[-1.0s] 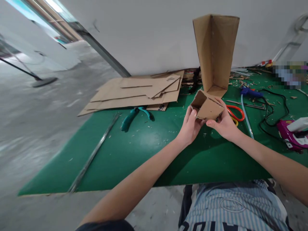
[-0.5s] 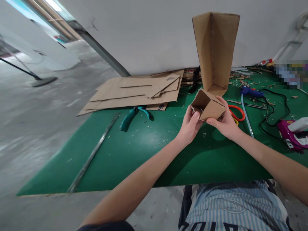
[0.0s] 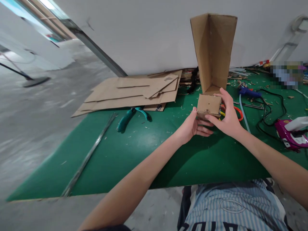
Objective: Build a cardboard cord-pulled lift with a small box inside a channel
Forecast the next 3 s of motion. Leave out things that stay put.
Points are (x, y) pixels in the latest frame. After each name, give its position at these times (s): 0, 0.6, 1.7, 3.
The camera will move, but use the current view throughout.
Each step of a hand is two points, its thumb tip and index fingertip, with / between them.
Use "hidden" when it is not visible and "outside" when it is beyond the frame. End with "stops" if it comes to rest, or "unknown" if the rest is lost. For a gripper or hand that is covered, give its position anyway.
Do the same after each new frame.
small cardboard box: (209, 107) (205, 118) (206, 125) (201, 122)
dark metal rod: hidden hidden (207, 111) (196, 103)
left hand: (196, 104)/(211, 118) (196, 113)/(205, 104) (204, 120)/(208, 112) (197, 114)/(204, 104)
right hand: (206, 117)/(218, 87) (202, 123)/(200, 109) (206, 111)/(201, 116) (187, 76)/(190, 97)

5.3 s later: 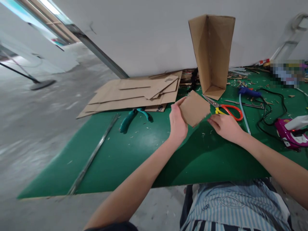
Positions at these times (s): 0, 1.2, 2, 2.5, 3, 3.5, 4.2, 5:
small cardboard box: hidden (189, 101) (205, 117) (204, 115) (196, 113) (184, 102) (192, 107) (202, 113)
right hand: (210, 119)/(212, 126) (227, 110)/(220, 98) (219, 112)/(214, 111) (230, 105)/(230, 108) (244, 101)/(239, 103) (249, 102)/(244, 103) (245, 97)/(243, 96) (213, 121)/(208, 120)

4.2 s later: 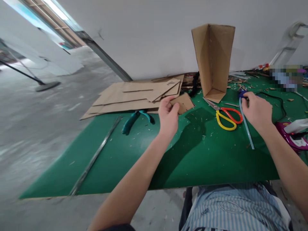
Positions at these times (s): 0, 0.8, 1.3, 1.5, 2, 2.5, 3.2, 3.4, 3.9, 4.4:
small cardboard box: (193, 109) (203, 116) (202, 115) (202, 115) (201, 114) (199, 112) stops
right hand: (245, 100)/(243, 100) (214, 124)/(209, 123) (215, 122)/(209, 122) (215, 122)/(209, 121) (215, 123)/(208, 123) (213, 123)/(208, 122) stops

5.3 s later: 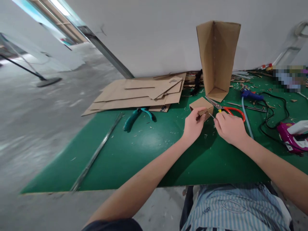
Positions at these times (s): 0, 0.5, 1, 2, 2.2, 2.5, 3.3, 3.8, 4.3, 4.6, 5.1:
small cardboard box: (202, 108) (202, 109) (203, 110) (204, 111) (204, 111) (204, 111) (210, 110) (205, 116) (205, 114) (207, 116) (204, 114)
thin pale stick: (212, 116) (214, 116) (215, 116) (216, 117) (215, 117) (215, 117) (216, 115) (217, 113) (215, 111) (215, 113) (214, 110)
left hand: (203, 115)/(205, 110) (206, 118)/(207, 111) (206, 119)/(209, 113) (207, 120)/(210, 114) (207, 120)/(210, 114) (208, 120)/(210, 114) (206, 119)/(207, 109) (197, 112)/(200, 114) (204, 114)/(202, 109) (208, 118)/(203, 111) (203, 113)/(199, 106)
right hand: (214, 120)/(217, 121) (218, 117)/(219, 123) (218, 118)/(219, 125) (218, 117)/(221, 125) (218, 118)/(220, 125) (222, 120)/(220, 123) (221, 113)/(222, 115) (218, 117)/(218, 116) (220, 115)/(221, 117) (220, 115)/(223, 118) (224, 113)/(220, 113)

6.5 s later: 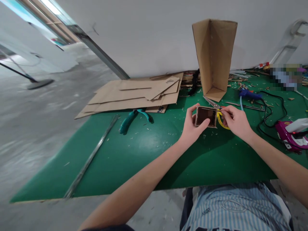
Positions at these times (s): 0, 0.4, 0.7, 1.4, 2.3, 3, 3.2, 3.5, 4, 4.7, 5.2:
small cardboard box: (206, 117) (205, 116) (204, 115) (205, 116) (206, 116) (210, 115) (211, 115) stops
thin pale stick: (216, 110) (214, 110) (215, 110) (214, 110) (217, 109) (222, 107) stops
left hand: (210, 119)/(199, 106) (207, 117)/(199, 106) (204, 116)/(198, 106) (206, 117)/(199, 109) (208, 118)/(198, 104) (205, 120)/(201, 104) (207, 118)/(203, 106) (211, 125)/(206, 108) (212, 125)/(207, 110) stops
right hand: (222, 111)/(221, 114) (222, 112)/(220, 114) (222, 112)/(220, 114) (223, 113)/(221, 115) (222, 111)/(221, 113) (224, 106)/(224, 108) stops

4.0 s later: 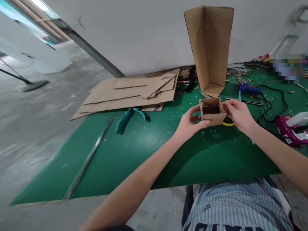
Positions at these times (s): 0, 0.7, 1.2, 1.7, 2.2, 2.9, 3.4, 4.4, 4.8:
small cardboard box: (212, 112) (212, 112) (212, 112) (211, 112) (208, 111) (205, 112) stops
thin pale stick: (221, 104) (221, 104) (221, 103) (220, 104) (219, 104) (219, 109) (219, 109) (217, 113) (217, 111)
left hand: (209, 122)/(204, 107) (208, 121)/(203, 107) (208, 121)/(205, 107) (209, 122)/(208, 110) (203, 116)/(205, 106) (197, 114)/(200, 102) (199, 116)/(201, 104) (198, 114)/(201, 101) (198, 114)/(199, 99)
right hand: (222, 102)/(224, 105) (222, 103)/(224, 105) (222, 103)/(224, 106) (225, 103)/(223, 106) (224, 107)/(219, 109) (219, 109)/(220, 116) (219, 111)/(220, 120) (216, 112)/(220, 120) (219, 112)/(219, 117)

